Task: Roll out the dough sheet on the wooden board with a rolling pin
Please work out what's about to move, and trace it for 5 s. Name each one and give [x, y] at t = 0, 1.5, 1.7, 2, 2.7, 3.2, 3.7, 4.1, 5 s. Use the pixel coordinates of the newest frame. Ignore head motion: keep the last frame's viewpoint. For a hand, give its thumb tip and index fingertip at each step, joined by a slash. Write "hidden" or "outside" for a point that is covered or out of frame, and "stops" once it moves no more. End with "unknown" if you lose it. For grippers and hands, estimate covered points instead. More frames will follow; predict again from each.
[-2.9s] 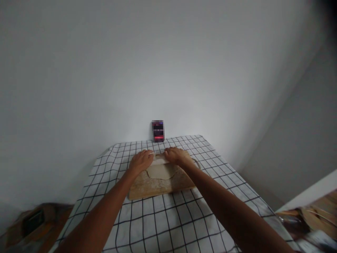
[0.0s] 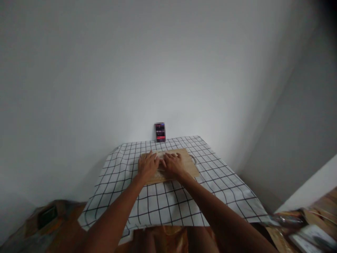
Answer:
pale wooden rolling pin: [161, 165] [167, 157] [168, 158] [169, 164] [168, 164] [167, 158] [168, 159] [167, 168] [178, 152]
right hand: [162, 160]/[164, 159] [176, 151]/[176, 154] [176, 153]/[177, 157] [178, 160]/[177, 162] [176, 156]/[176, 158] [173, 146]/[174, 151] [174, 151]/[175, 154] [170, 170]/[174, 163] [184, 159]/[187, 161]

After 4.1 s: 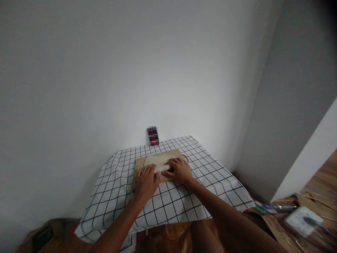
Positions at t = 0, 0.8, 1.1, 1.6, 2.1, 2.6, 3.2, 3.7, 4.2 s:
pale wooden rolling pin: [161, 169] [170, 153] [171, 152] stops
right hand: [163, 171]/[167, 164] [175, 159]/[178, 161] [176, 157]/[179, 160] [178, 156]/[179, 159] [178, 156]/[179, 159] [178, 157]/[180, 159] stops

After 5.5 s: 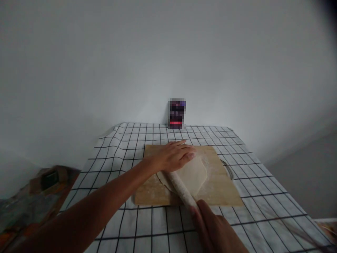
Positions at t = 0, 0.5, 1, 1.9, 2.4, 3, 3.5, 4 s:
pale wooden rolling pin: [180, 187] [175, 190] [168, 199] [183, 173] [180, 192] [182, 166] [179, 175] [164, 195]
left hand: [193, 155]/[196, 153] [183, 160]/[190, 155] [164, 170]/[172, 159] [171, 156]/[173, 146] [166, 173]/[172, 160] [178, 144]/[180, 143] [172, 153]/[176, 147] [147, 179]/[156, 164]

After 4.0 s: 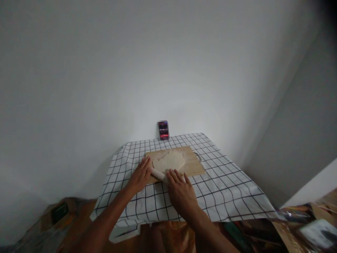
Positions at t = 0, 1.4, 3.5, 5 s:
pale wooden rolling pin: [160, 176] [170, 155] [170, 154] [172, 151]
left hand: [150, 171]/[154, 161] [166, 143]/[165, 145] unknown
right hand: [172, 185]/[167, 174] [173, 142]/[177, 147] [174, 145]/[176, 148] [177, 140]/[179, 145]

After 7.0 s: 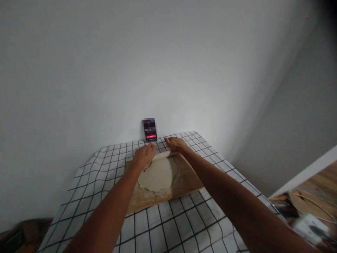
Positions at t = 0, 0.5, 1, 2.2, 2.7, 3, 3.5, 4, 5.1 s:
pale wooden rolling pin: [161, 155] [162, 156] [165, 167] [163, 159] [160, 157] [162, 159] [161, 174] [163, 178] [162, 156]
left hand: [154, 147]/[153, 150] [153, 150]/[152, 148] [154, 167]/[156, 158] [155, 153]/[154, 152] [152, 148]/[151, 151] [153, 152]/[152, 152] [151, 170]/[156, 163] [155, 171]/[158, 164] unknown
right hand: [164, 138]/[167, 144] [169, 145]/[169, 148] [175, 166]/[175, 166] [169, 141]/[171, 146] [166, 141]/[169, 144] [170, 147]/[171, 148] [172, 180]/[172, 171] [174, 178]/[174, 169] [167, 145]/[168, 149]

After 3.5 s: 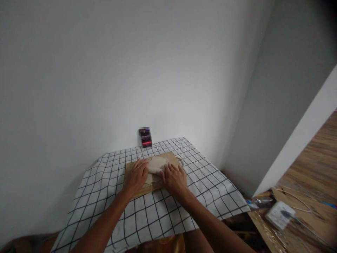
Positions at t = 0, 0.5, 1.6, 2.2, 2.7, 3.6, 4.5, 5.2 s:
pale wooden rolling pin: [155, 170] [156, 173] [156, 159] [155, 173] [156, 176] [156, 160] [159, 168] [156, 181]
right hand: [162, 173]/[163, 168] [164, 171]/[165, 166] [160, 149]/[161, 152] [163, 184]/[162, 173] [158, 177]/[162, 168] [156, 144]/[159, 147] [165, 164]/[166, 166] [165, 175]/[165, 172]

